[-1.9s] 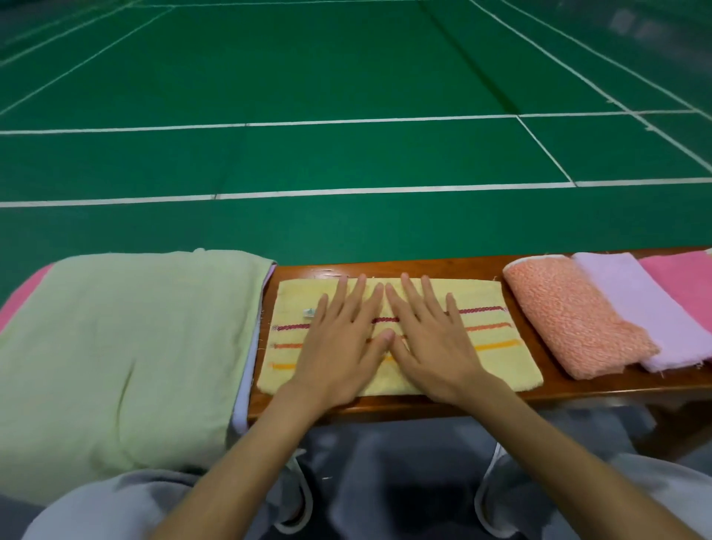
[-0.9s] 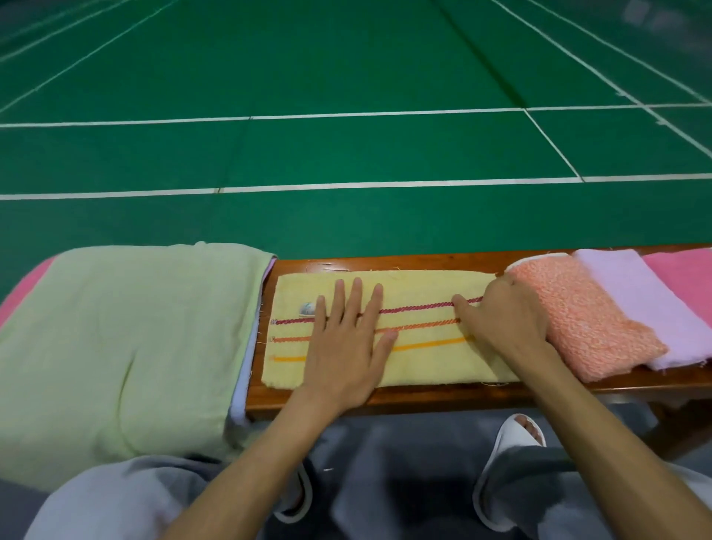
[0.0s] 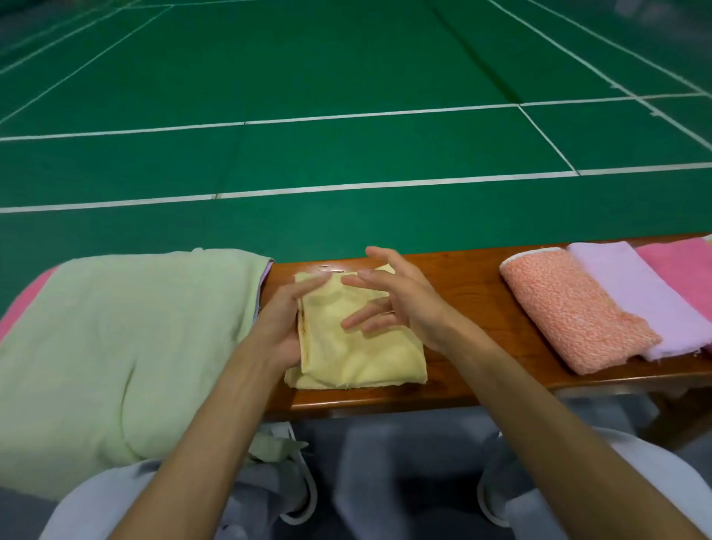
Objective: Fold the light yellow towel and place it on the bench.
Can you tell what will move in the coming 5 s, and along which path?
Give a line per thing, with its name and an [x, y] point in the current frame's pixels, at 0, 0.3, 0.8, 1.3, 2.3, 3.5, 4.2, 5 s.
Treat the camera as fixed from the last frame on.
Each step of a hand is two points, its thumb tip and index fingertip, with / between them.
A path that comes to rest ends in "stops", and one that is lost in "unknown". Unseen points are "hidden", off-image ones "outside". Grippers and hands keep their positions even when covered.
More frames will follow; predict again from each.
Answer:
light yellow striped towel: [358, 332] [353, 327] [344, 324] [351, 326] [368, 338] [363, 312] [363, 315] [370, 313]
left hand: [339, 275]/[364, 280] [318, 308]/[330, 280] [360, 317]/[351, 274] [323, 324]/[314, 283] [333, 386]/[346, 355] [378, 340]/[366, 295] [377, 345]/[354, 296] [335, 301]/[306, 309]
right hand: [351, 274]/[364, 246] [362, 283]/[370, 260] [351, 321]/[352, 273] [394, 307]/[401, 270] [427, 375]/[406, 344] [375, 340]/[373, 293] [373, 341]/[373, 296] [431, 272]/[436, 285]

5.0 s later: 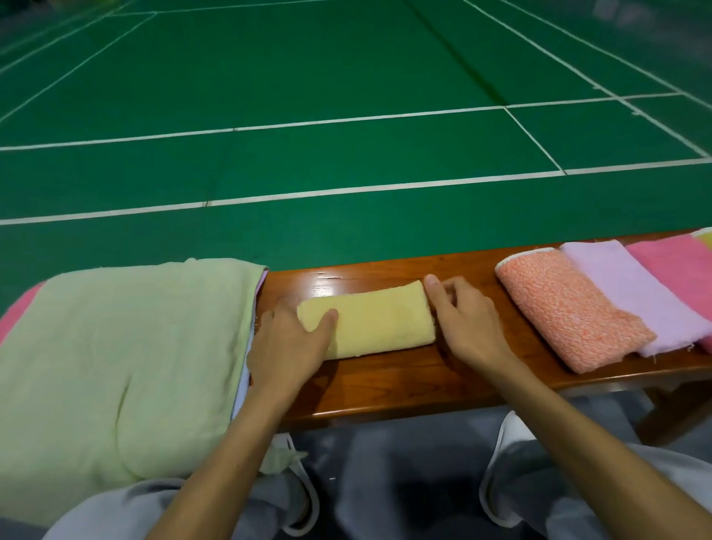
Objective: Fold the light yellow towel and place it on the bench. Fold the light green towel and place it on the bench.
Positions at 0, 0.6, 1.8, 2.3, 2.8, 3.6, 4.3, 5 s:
light yellow striped towel: [369, 321] [410, 298] outside outside outside hidden hidden hidden
light green towel: [122, 376] [122, 376] [122, 376] [122, 376] [122, 376] [125, 387] [148, 388] [385, 345]
left hand: [334, 309]/[304, 317] [377, 279]/[357, 271] outside outside [620, 276]/[614, 235] [35, 359]/[12, 358] [70, 319]/[82, 327] [272, 299]/[273, 302]
right hand: [429, 277]/[433, 290] [442, 276]/[455, 263] outside outside [673, 276]/[660, 231] [225, 324]/[251, 335] [312, 277]/[301, 286] [460, 281]/[474, 260]

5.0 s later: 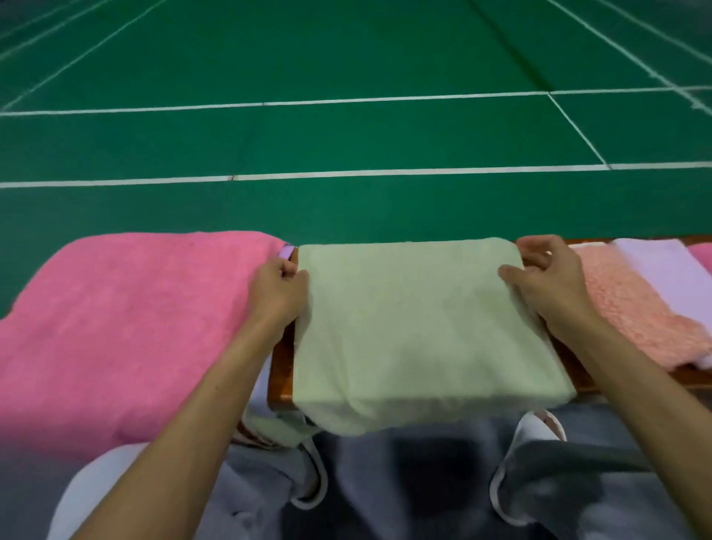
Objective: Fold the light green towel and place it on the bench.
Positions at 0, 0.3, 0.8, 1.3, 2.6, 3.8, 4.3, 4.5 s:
light green towel: [414, 331] [416, 337] [416, 334] [417, 335] [422, 339] [443, 152] [406, 316] [405, 323]
left hand: [300, 274]/[300, 278] [389, 300]/[379, 260] [352, 311]/[335, 267] [314, 314]/[286, 316] [306, 296]/[307, 279] [257, 143]/[235, 149] [293, 392]/[276, 385] [283, 409]/[274, 397]
right hand: [498, 271]/[515, 250] [431, 304]/[436, 260] [478, 297]/[497, 260] [510, 299]/[528, 293] [529, 288]/[520, 276] [681, 104]/[660, 100] [537, 356]/[528, 366] [538, 372]/[530, 384]

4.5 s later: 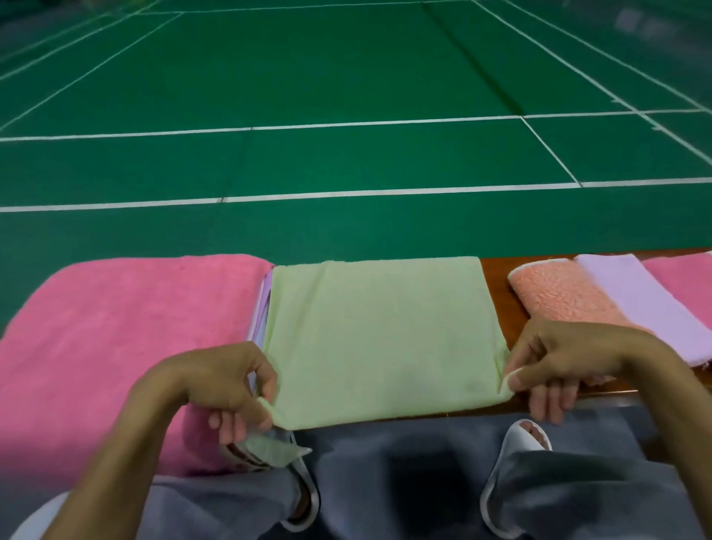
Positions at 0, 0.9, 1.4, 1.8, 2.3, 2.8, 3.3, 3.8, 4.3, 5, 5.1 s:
light green towel: [382, 338] [384, 341] [388, 341] [392, 340] [393, 339] [403, 331] [410, 310] [396, 220] [395, 331] [402, 329] [402, 330]
left hand: [269, 426]/[260, 414] [323, 322]/[298, 285] [299, 318]/[279, 322] [299, 315]/[289, 319] [292, 306]/[303, 269] [295, 301]/[290, 279] [293, 286]/[288, 271] [263, 225]/[261, 216] [267, 386]/[291, 376] [372, 329]/[358, 289] [371, 328]/[356, 289]
right hand: [508, 380]/[502, 392] [446, 314]/[458, 277] [471, 303]/[488, 301] [478, 309]/[486, 313] [484, 298]/[473, 262] [519, 280]/[502, 272] [527, 295]/[519, 276] [517, 219]/[528, 210] [518, 382]/[518, 368] [455, 318]/[456, 279] [457, 315]/[462, 277]

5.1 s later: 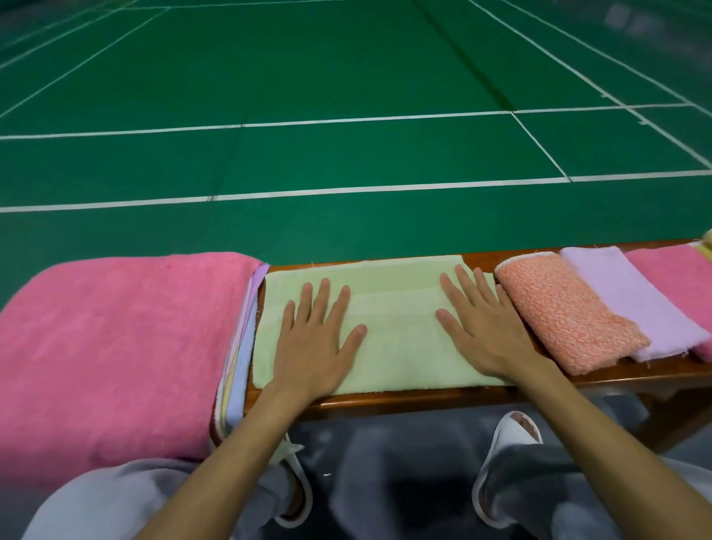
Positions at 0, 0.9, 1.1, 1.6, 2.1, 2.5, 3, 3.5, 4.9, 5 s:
light green towel: [389, 325] [414, 317] [405, 322] [357, 328] [356, 325] [363, 326] [360, 329] [360, 337] [358, 316] [357, 316]
left hand: [358, 324]/[344, 286] [424, 317]/[410, 281] [370, 251]/[384, 248] [304, 308]/[334, 285] [369, 318]/[360, 275] [340, 322]/[328, 283] [355, 409]/[346, 326] [321, 368]/[329, 357] [317, 310]/[307, 285] [313, 301]/[293, 296]
right hand: [443, 309]/[449, 272] [486, 261]/[492, 233] [414, 252]/[423, 209] [386, 302]/[385, 262] [359, 323]/[356, 275] [388, 312]/[391, 273] [388, 412]/[385, 319] [409, 376]/[391, 349] [396, 297]/[390, 270] [395, 295]/[396, 263]

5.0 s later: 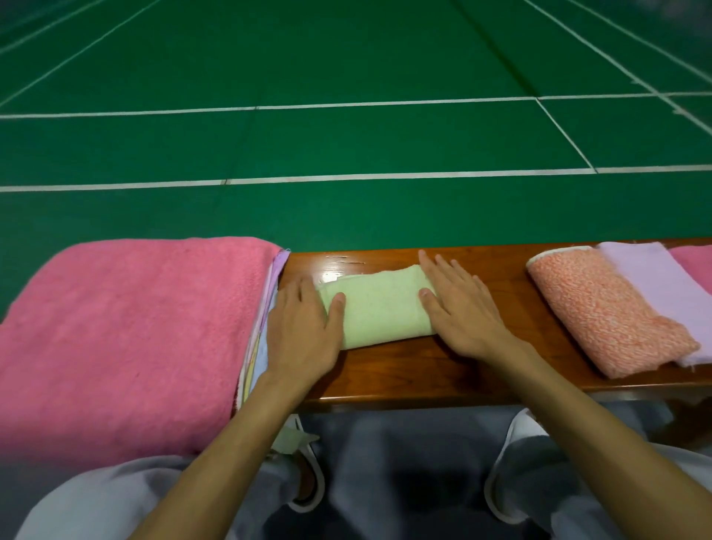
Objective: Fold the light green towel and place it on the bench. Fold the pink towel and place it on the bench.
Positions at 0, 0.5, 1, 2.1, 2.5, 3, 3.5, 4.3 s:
light green towel: [380, 307] [388, 305] [425, 280] outside outside outside stops
pink towel: [133, 343] [133, 343] [133, 343] [133, 343] [133, 343] [133, 343] [133, 343] [152, 357]
left hand: [338, 291]/[315, 285] [374, 291]/[348, 300] [391, 271]/[382, 226] outside outside outside [374, 281]/[373, 245] [55, 328]/[61, 327]
right hand: [423, 287]/[423, 253] [413, 277]/[437, 291] [474, 267]/[492, 204] outside outside outside [466, 290]/[476, 255] [253, 312]/[256, 316]

